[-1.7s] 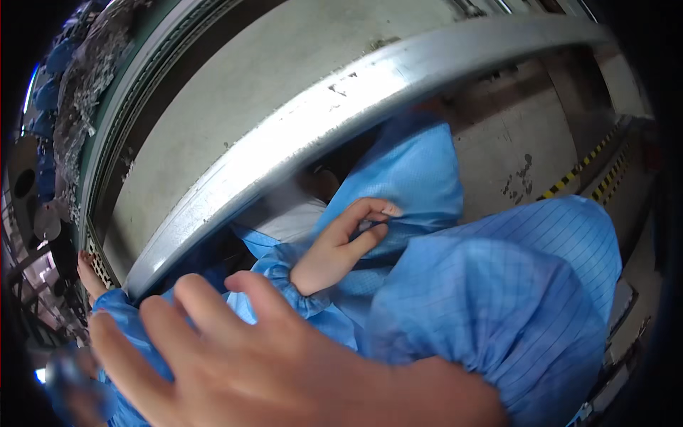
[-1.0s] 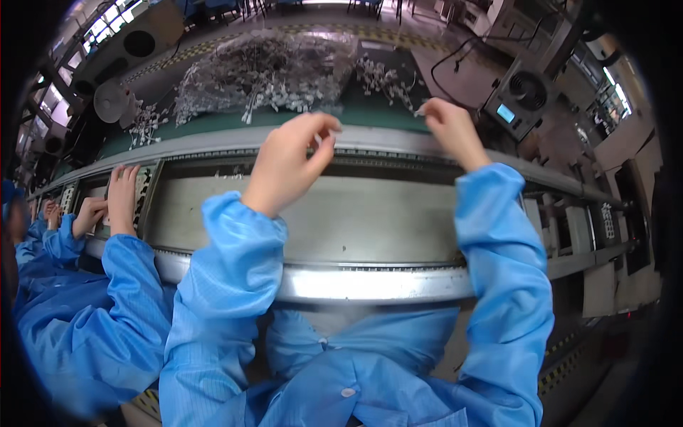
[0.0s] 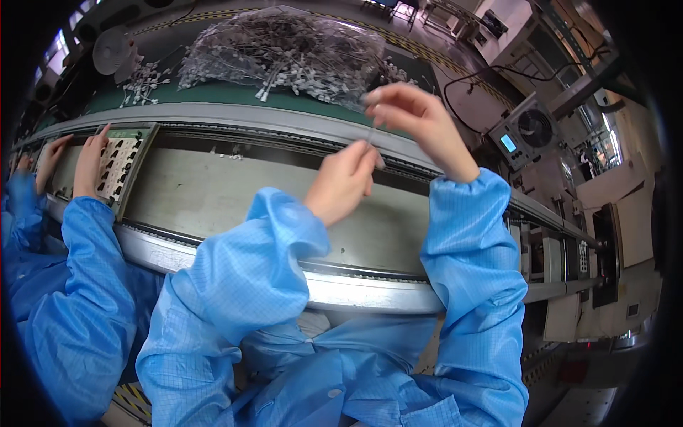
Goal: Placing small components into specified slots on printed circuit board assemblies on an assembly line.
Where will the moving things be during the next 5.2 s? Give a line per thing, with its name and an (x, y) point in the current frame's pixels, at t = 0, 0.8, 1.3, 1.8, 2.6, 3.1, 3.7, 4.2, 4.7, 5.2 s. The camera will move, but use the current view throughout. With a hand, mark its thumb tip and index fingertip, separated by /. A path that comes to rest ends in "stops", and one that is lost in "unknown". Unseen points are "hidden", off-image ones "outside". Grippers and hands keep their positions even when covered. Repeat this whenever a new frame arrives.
green pallet with white circuit board panel: (117, 168) (117, 168) (117, 168) (117, 168) (150, 167) (236, 181) stops
short wire with white connectors: (371, 130) (307, 64) (160, 72) (179, 80) hidden hidden hidden hidden hidden hidden
bunch of connector wires: hidden (281, 45) outside (353, 54) (314, 46) stops
short wire with white connectors: hidden hidden hidden hidden hidden (228, 123) (380, 71) (352, 57) (256, 82) (261, 103)
short wire with white connectors: hidden hidden hidden hidden hidden hidden hidden hidden (211, 55) (183, 65)
left hand: (378, 158)/(375, 165) (304, 84)/(339, 107) (141, 106)/(162, 118) (159, 119)/(179, 133) (101, 147)/(103, 155) (158, 155)/(162, 158) (283, 76)/(299, 68) (274, 34)/(284, 29) (183, 78)/(191, 64) (159, 71)/(162, 65)
right hand: (378, 109)/(367, 96) (281, 53)/(293, 30) outside (346, 33)/(366, 29) (348, 52)/(332, 38) (213, 155)/(206, 118) (387, 67)/(393, 69) (368, 71)/(372, 66) (246, 101)/(261, 96) (253, 137)/(260, 129)

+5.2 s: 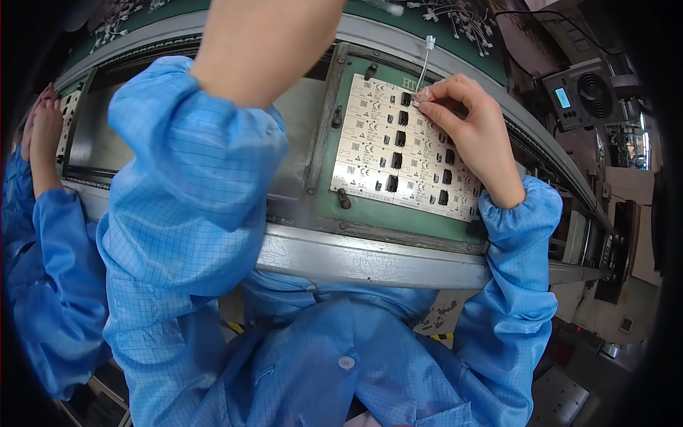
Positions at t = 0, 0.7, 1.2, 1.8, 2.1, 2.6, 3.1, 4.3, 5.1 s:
short wire with white connectors: (379, 5) (379, 43) (389, 42) (382, 54) (379, 52) (375, 53) (382, 64) stops
left hand: outside (354, 71)/(355, 70) (360, 71)/(361, 74) (354, 85)/(351, 87) (352, 84)/(350, 81) (357, 85)/(355, 82) (351, 93)/(350, 93) outside (399, 23)/(394, 13)
right hand: (426, 106)/(429, 98) (420, 107)/(424, 104) (438, 117)/(427, 107) (457, 14)/(455, 4) (430, 20)/(426, 18) (439, 25)/(431, 22) outside (454, 125)/(459, 120) (469, 126)/(473, 122)

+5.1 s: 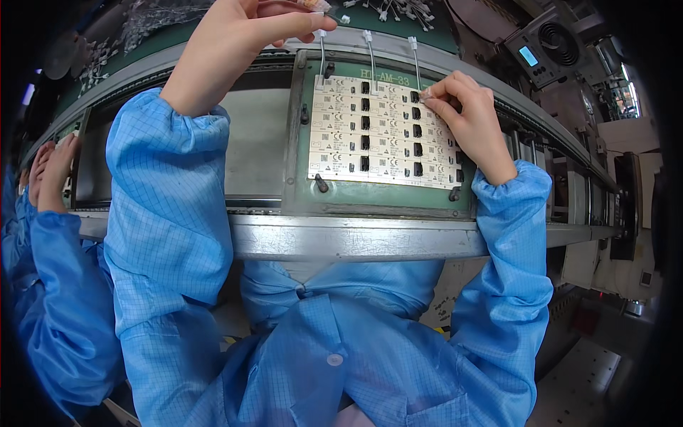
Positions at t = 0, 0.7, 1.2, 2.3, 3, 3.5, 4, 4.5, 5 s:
short wire with white connectors: (416, 66) (410, 67) (430, 70) stops
short wire with white connectors: (332, 15) (339, 34) (318, 54) (312, 60) (303, 59) (311, 69) (314, 69) (318, 70) (321, 70)
short wire with white connectors: hidden hidden hidden hidden hidden hidden (392, 58) (389, 45) (379, 80)
left hand: (320, 18)/(316, 11) (327, 47)/(320, 39) (317, 96)/(320, 92) (311, 98)/(311, 91) (301, 93)/(302, 89) (300, 117)/(299, 108) outside outside outside
right hand: (430, 98)/(434, 93) (440, 110)/(437, 102) (424, 22)/(419, 14) outside (471, 23)/(463, 21) (459, 32)/(455, 27) (413, 71)/(416, 65) (418, 79)/(422, 77) (381, 115)/(388, 111)

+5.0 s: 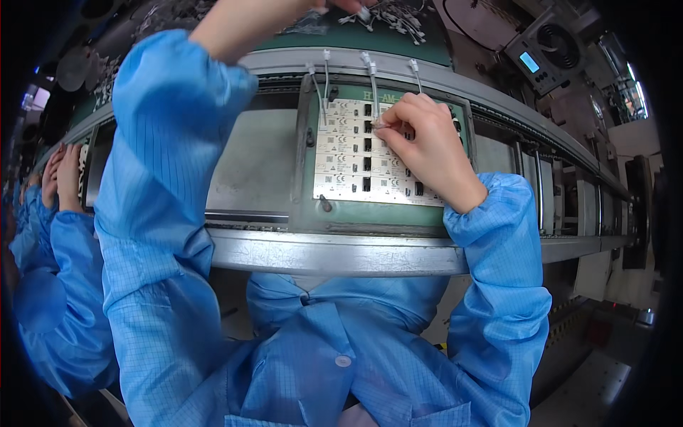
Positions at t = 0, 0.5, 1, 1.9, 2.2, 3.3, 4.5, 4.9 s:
short wire with white connectors: (357, 13) (328, 96) (319, 101) (325, 106) (329, 102) hidden (329, 109) (329, 109)
short wire with white connectors: hidden hidden hidden hidden hidden hidden (299, 79) (353, 118)
left hand: outside (325, 146)/(333, 139) (315, 148)/(316, 143) (308, 149)/(314, 142) (311, 148)/(315, 144) outside (306, 93)/(317, 75) (332, 167)/(339, 158)
right hand: (379, 131)/(386, 127) (416, 81)/(416, 73) (410, 28)/(415, 25) outside (495, 3)/(489, 4) (441, 127)/(442, 122) (437, 144)/(437, 141) (414, 38)/(405, 26)

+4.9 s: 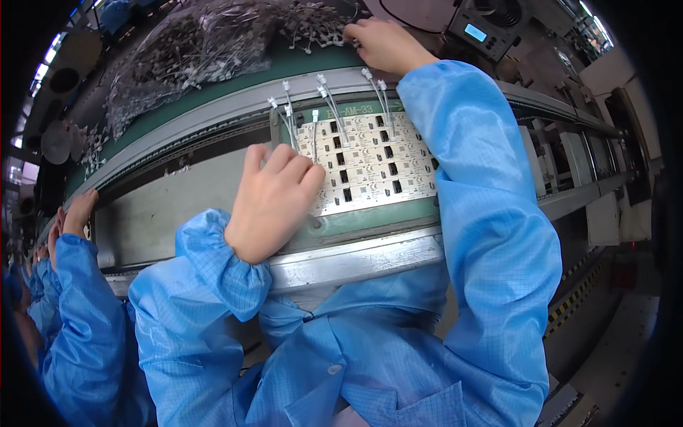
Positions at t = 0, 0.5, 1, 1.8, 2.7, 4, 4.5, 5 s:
short wire with white connectors: (315, 137) (282, 90) (289, 148) (290, 152) (304, 157) stops
short wire with white connectors: hidden hidden hidden hidden (387, 57) (362, 124) stops
left hand: (306, 186)/(310, 176) (278, 156)/(281, 145) (289, 185)/(289, 177) (289, 185)/(290, 177) (302, 120)/(301, 110) (313, 4)/(312, 0) (277, 54)/(278, 43) (283, 177)/(285, 171)
right hand: (360, 43)/(349, 34) outside (395, 28)/(398, 25) (398, 37)/(399, 34) (404, 76)/(400, 67) (372, 157)/(377, 151) (382, 165)/(379, 161) (334, 59)/(345, 58)

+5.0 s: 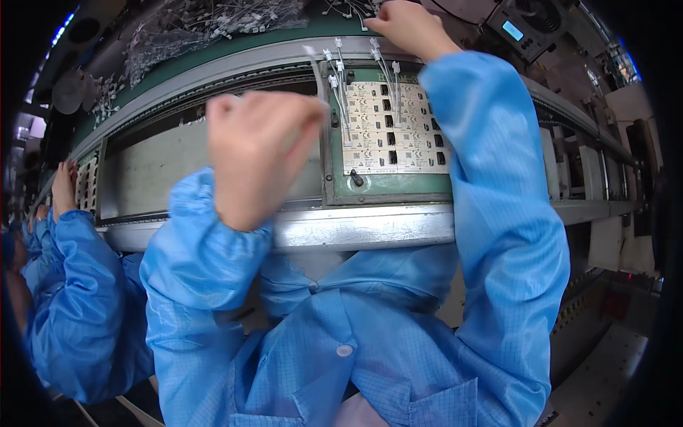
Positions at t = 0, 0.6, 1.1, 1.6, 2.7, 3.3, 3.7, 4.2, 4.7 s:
short wire with white connectors: (317, 77) (331, 125) (335, 123) (333, 130) (333, 130) hidden hidden hidden hidden
short wire with white connectors: hidden hidden hidden (474, 41) (434, 93) (445, 103) stops
short wire with white connectors: hidden hidden hidden hidden (370, 7) (361, 97) (376, 102) (391, 108) (398, 106)
left hand: (315, 126)/(319, 119) (329, 164)/(331, 157) (332, 162)/(335, 156) (329, 77)/(338, 68) outside (398, 143)/(406, 135) (382, 144)/(382, 139) (380, 142)/(378, 135) (383, 143)/(383, 139)
right hand: (372, 25)/(382, 26) outside outside (492, 61)/(488, 54) (442, 126)/(447, 125) (401, 32)/(405, 27) (394, 13)/(396, 10) outside outside

